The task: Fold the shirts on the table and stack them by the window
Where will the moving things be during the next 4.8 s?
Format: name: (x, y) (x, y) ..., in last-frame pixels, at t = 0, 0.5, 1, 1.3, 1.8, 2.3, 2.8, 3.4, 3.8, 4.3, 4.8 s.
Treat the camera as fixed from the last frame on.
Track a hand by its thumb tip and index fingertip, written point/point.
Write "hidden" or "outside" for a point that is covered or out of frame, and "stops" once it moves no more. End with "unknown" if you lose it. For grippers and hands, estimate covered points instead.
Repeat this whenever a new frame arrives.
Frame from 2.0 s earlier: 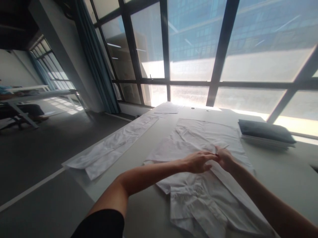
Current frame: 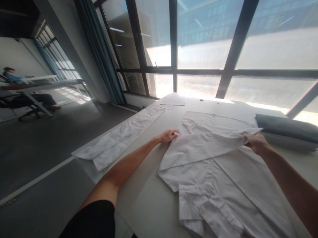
white long-sleeved shirt: (214, 156) (214, 155) (212, 155) (212, 156) (210, 151) stops
left hand: (177, 135)/(179, 133) (179, 152)/(184, 144) (174, 168)/(183, 157) (167, 161)/(177, 153) (181, 153)/(182, 143) (181, 157)/(185, 146) (181, 156)/(185, 146) (201, 153)/(204, 142) (186, 145)/(187, 136) (181, 142)/(181, 134) (180, 142)/(180, 134)

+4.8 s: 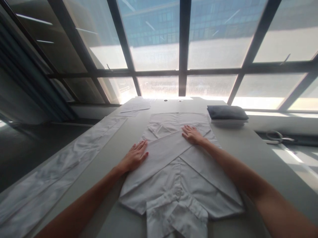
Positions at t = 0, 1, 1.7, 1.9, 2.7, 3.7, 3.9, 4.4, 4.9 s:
white long-sleeved shirt: (179, 151) (178, 152) (177, 149) (175, 142) stops
left hand: (148, 152)/(148, 142) (151, 175)/(157, 160) (148, 170)/(154, 156) (149, 159)/(153, 149) (147, 156)/(151, 147) stops
right hand: (182, 135)/(181, 128) (192, 131)/(192, 125) (205, 161)/(204, 150) (199, 151)/(199, 142) (201, 150)/(199, 142) (205, 152)/(203, 145) stops

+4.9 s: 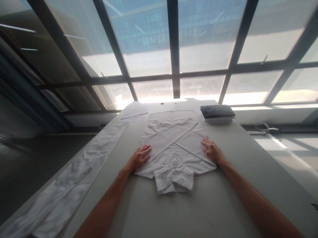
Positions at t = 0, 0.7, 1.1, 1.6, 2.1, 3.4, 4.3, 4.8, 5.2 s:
left hand: (150, 156)/(152, 149) (150, 158)/(152, 149) (150, 175)/(153, 162) (150, 176)/(151, 161) (147, 175)/(148, 164) (154, 184)/(162, 171) (157, 178)/(166, 171) (162, 165)/(158, 172) (163, 159)/(159, 167)
right hand: (203, 147)/(200, 142) (203, 148)/(200, 143) (197, 159)/(195, 150) (200, 163)/(196, 154) (202, 167)/(197, 158) (196, 180)/(185, 167) (194, 174)/(184, 170) (188, 166)/(191, 172) (190, 161)/(193, 169)

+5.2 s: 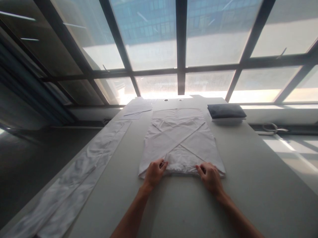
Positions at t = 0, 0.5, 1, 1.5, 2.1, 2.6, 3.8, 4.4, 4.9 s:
left hand: (168, 161)/(164, 169) (166, 161)/(164, 168) (163, 162)/(165, 155) (180, 169)/(183, 157) (172, 169)/(171, 157) (171, 170)/(170, 158) (162, 164)/(165, 156) (170, 166)/(168, 156) (179, 178)/(180, 165)
right hand: (196, 165)/(199, 173) (197, 167)/(196, 156) (201, 165)/(199, 159) (181, 169)/(180, 158) (187, 170)/(190, 158) (188, 170)/(190, 157) (189, 170)/(190, 159) (189, 172)/(191, 160) (186, 175)/(186, 162)

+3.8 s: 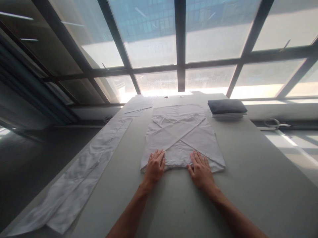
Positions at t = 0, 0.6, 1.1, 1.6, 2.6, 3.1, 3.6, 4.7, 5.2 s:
white long-sleeved shirt: (180, 136) (179, 135) (180, 135) (180, 139) (181, 142) (180, 146) (189, 151) stops
left hand: (163, 159)/(166, 152) (171, 161)/(168, 152) (180, 172)/(181, 160) (179, 180)/(177, 164) (176, 142)/(179, 136) (164, 150)/(166, 141) (176, 156)/(174, 145) (161, 170)/(149, 158) (169, 171)/(174, 160)
right hand: (189, 165)/(190, 154) (190, 166)/(192, 155) (186, 169)/(187, 157) (187, 175)/(185, 161) (186, 181)/(178, 168) (205, 188)/(192, 174) (219, 174)/(220, 165) (221, 155)/(218, 144) (212, 160)/(210, 148)

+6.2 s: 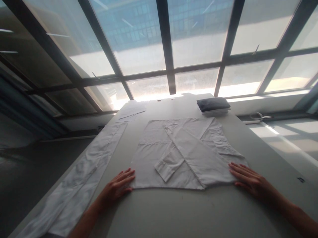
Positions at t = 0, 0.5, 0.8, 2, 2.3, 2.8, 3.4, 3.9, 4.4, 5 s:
white long-sleeved shirt: (183, 149) (183, 148) (183, 148) (183, 142) stops
left hand: (131, 189)/(136, 177) (124, 184)/(138, 177) (128, 184)/(136, 180) (139, 146)/(138, 149) (143, 146)/(141, 151) (148, 143)/(146, 138) (177, 155)/(179, 147) (177, 156)/(180, 146) (148, 156)/(144, 149) (137, 157)/(134, 160)
right hand: (236, 182)/(228, 172) (243, 178)/(229, 174) (244, 178)/(233, 174) (227, 140)/(229, 139) (225, 140)/(226, 140) (226, 139)/(226, 138) (197, 149)/(194, 140) (200, 152)/(200, 143) (213, 152)/(214, 142) (218, 150)/(218, 141)

